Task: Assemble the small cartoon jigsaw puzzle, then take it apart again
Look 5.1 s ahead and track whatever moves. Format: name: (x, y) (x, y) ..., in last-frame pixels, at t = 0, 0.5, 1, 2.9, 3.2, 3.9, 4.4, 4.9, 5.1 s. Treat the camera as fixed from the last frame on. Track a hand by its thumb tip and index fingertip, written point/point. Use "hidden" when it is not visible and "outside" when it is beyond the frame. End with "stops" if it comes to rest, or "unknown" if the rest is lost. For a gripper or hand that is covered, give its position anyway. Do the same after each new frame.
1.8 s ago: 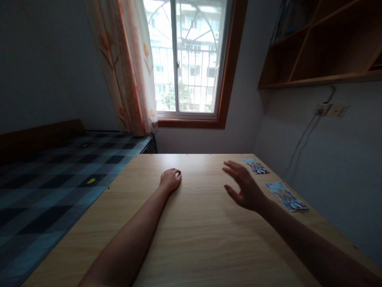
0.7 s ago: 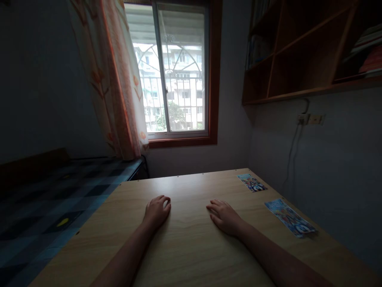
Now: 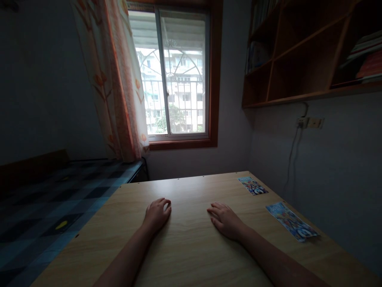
Bluey picture sheet: (291, 221) (291, 221) (291, 221) hidden (282, 218) (216, 237) (191, 259) (198, 286) (198, 286)
right hand: (212, 219)/(207, 211) (212, 219)/(207, 211) (213, 219)/(207, 210) (264, 198)/(259, 195) (274, 206)/(272, 205) (211, 222)/(214, 218) (202, 253)/(199, 238) (206, 264)/(201, 245) (228, 204)/(226, 194)

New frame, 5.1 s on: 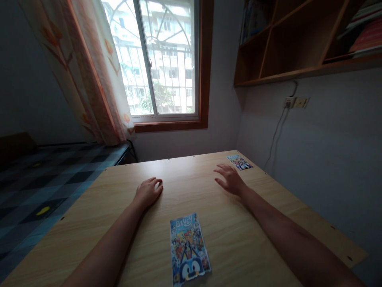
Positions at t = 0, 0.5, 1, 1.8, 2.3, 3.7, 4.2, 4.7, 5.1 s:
Bluey picture sheet: (189, 247) (189, 247) (189, 247) (189, 247) (191, 246) (197, 282) stops
small cartoon jigsaw puzzle: (240, 162) (240, 162) (234, 164) (200, 179) (197, 181) (187, 210) stops
left hand: (161, 186)/(161, 182) (163, 186)/(163, 182) (170, 192)/(170, 184) (171, 192)/(170, 187) (181, 220)/(172, 214) (177, 223)/(165, 221) (179, 246)/(175, 232) unknown
right hand: (216, 179)/(214, 172) (234, 168)/(239, 163) (231, 171)/(232, 166) (207, 179)/(208, 172) (202, 179)/(205, 171) (193, 205)/(192, 192) stops

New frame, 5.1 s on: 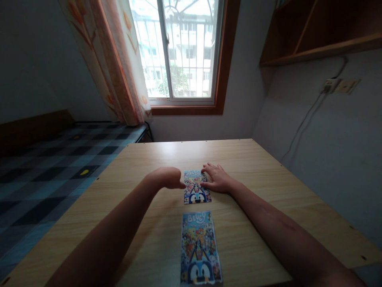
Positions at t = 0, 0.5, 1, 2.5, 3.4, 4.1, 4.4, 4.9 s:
left hand: (185, 188)/(174, 188) (182, 167)/(175, 175) (184, 164)/(177, 173) (188, 176)/(185, 175) (188, 174)/(189, 177) (186, 172)/(189, 173) stops
right hand: (201, 185)/(201, 174) (201, 186)/(201, 175) (200, 179)/(201, 169) (200, 180)/(203, 172) (204, 174)/(201, 172) stops

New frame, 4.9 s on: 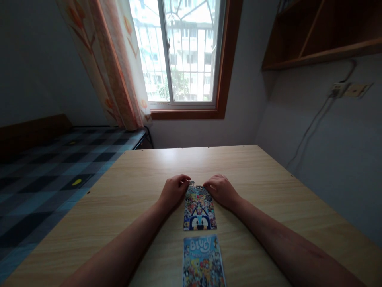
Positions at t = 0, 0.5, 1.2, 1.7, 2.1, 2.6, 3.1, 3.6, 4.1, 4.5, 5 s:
light blue jigsaw piece: (192, 183) (193, 184) (192, 180) (188, 177) (183, 172) (180, 180) (180, 180) hidden hidden hidden hidden
light blue jigsaw piece: hidden hidden hidden hidden hidden hidden hidden (196, 188) (195, 188) (182, 179) (180, 179)
left hand: (188, 182)/(191, 181) (188, 185)/(192, 183) (187, 185)/(194, 183) (184, 179)/(189, 179) (180, 179)/(186, 174) (174, 177)/(179, 174) (176, 178)/(180, 178) (195, 188)/(198, 188) (192, 186)/(194, 189) (181, 178)/(181, 181) (183, 177)/(184, 179)

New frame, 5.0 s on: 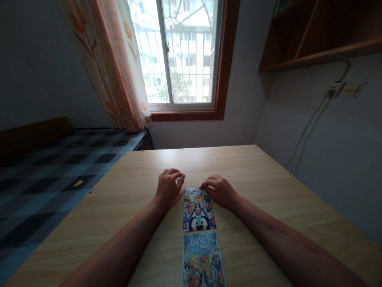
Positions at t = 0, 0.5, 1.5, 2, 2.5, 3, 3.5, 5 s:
light blue jigsaw piece: hidden hidden (195, 184) (196, 181) (197, 180) (183, 178) hidden (183, 179)
left hand: (184, 177)/(185, 179) (198, 186)/(198, 188) (191, 182)/(192, 183) (192, 180)/(193, 182) (194, 180)/(194, 182) (179, 175)/(179, 176) (199, 184)/(197, 183) (182, 174)/(183, 175)

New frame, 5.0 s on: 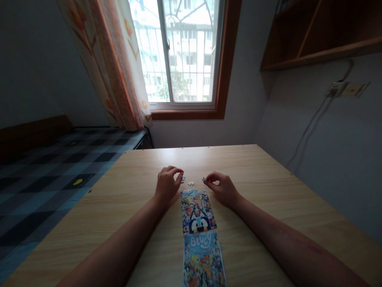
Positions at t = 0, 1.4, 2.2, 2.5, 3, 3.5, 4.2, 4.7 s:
left hand: (182, 174)/(183, 174) (174, 170)/(174, 177) (190, 182)/(184, 189) (194, 191)/(190, 190) (192, 190)/(189, 193) (189, 190)/(191, 194) (188, 190)/(191, 192) (185, 181)/(186, 183)
right hand: (205, 182)/(205, 182) (209, 182)/(205, 182) (201, 204)/(195, 185) (205, 195)/(203, 189) (202, 196)/(200, 194) stops

